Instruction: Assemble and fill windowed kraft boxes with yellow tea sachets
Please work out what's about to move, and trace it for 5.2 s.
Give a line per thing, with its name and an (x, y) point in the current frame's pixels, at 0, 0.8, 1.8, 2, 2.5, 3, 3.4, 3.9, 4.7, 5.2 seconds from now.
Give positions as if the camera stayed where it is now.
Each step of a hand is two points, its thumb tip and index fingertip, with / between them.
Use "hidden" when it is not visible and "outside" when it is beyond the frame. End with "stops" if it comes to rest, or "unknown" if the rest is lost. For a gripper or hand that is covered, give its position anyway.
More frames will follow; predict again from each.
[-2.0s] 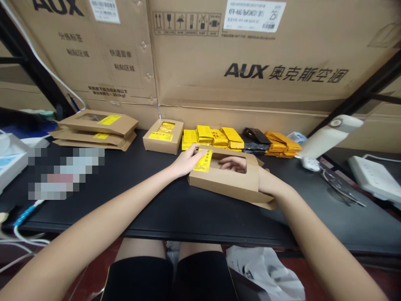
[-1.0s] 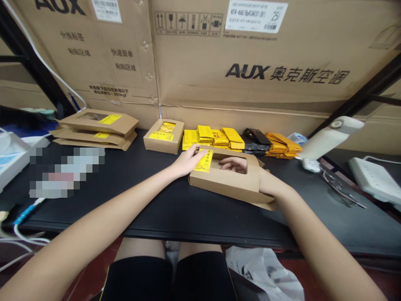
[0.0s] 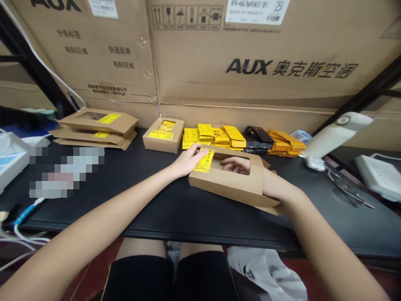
windowed kraft box with yellow label: (227, 174) (228, 174) (228, 175) (227, 174) (228, 174) (228, 176) (229, 177) (227, 169) (210, 137) (235, 156)
left hand: (207, 150)/(205, 152) (207, 150)/(205, 152) (207, 150)/(205, 152) (207, 150)/(205, 152) (207, 150)/(206, 152) (208, 151)/(207, 152) (210, 152)/(208, 152) (207, 149)/(203, 142) (183, 130)/(178, 126) (214, 155)/(208, 145)
right hand: (230, 176)/(221, 165) (230, 176)/(221, 164) (229, 176)/(221, 166) (229, 176)/(221, 165) (229, 176)/(221, 164) (230, 181)/(221, 168) (229, 181)/(219, 166) (225, 168)/(215, 162) (242, 144)/(243, 145) (255, 137)/(262, 135)

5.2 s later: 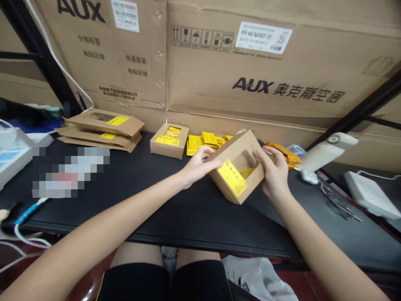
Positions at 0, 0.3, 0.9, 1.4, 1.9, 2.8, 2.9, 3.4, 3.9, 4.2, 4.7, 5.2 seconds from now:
windowed kraft box with yellow label: (239, 166) (238, 178) (238, 200) (240, 194) (242, 199) (242, 199) (242, 199) (243, 199) (244, 200) stops
yellow tea sachet: (247, 173) (248, 180) (245, 197) (250, 192) (250, 197) (250, 196) (250, 196) (250, 195) (252, 196) stops
left hand: (221, 164)/(215, 154) (229, 167)/(217, 148) (226, 161)/(224, 164) (221, 157)/(217, 159) (219, 160)/(221, 163) (219, 159)/(221, 162) (219, 158)/(221, 162) (219, 159)/(220, 163) (218, 162)/(220, 163) stops
right hand: (258, 150)/(265, 148) (256, 151)/(258, 146) (239, 161)/(235, 162) (250, 155)/(249, 156) (244, 160)/(247, 160) (247, 157)/(243, 160) (247, 157)/(243, 159) (247, 157)/(243, 160) (247, 157)/(242, 161) stops

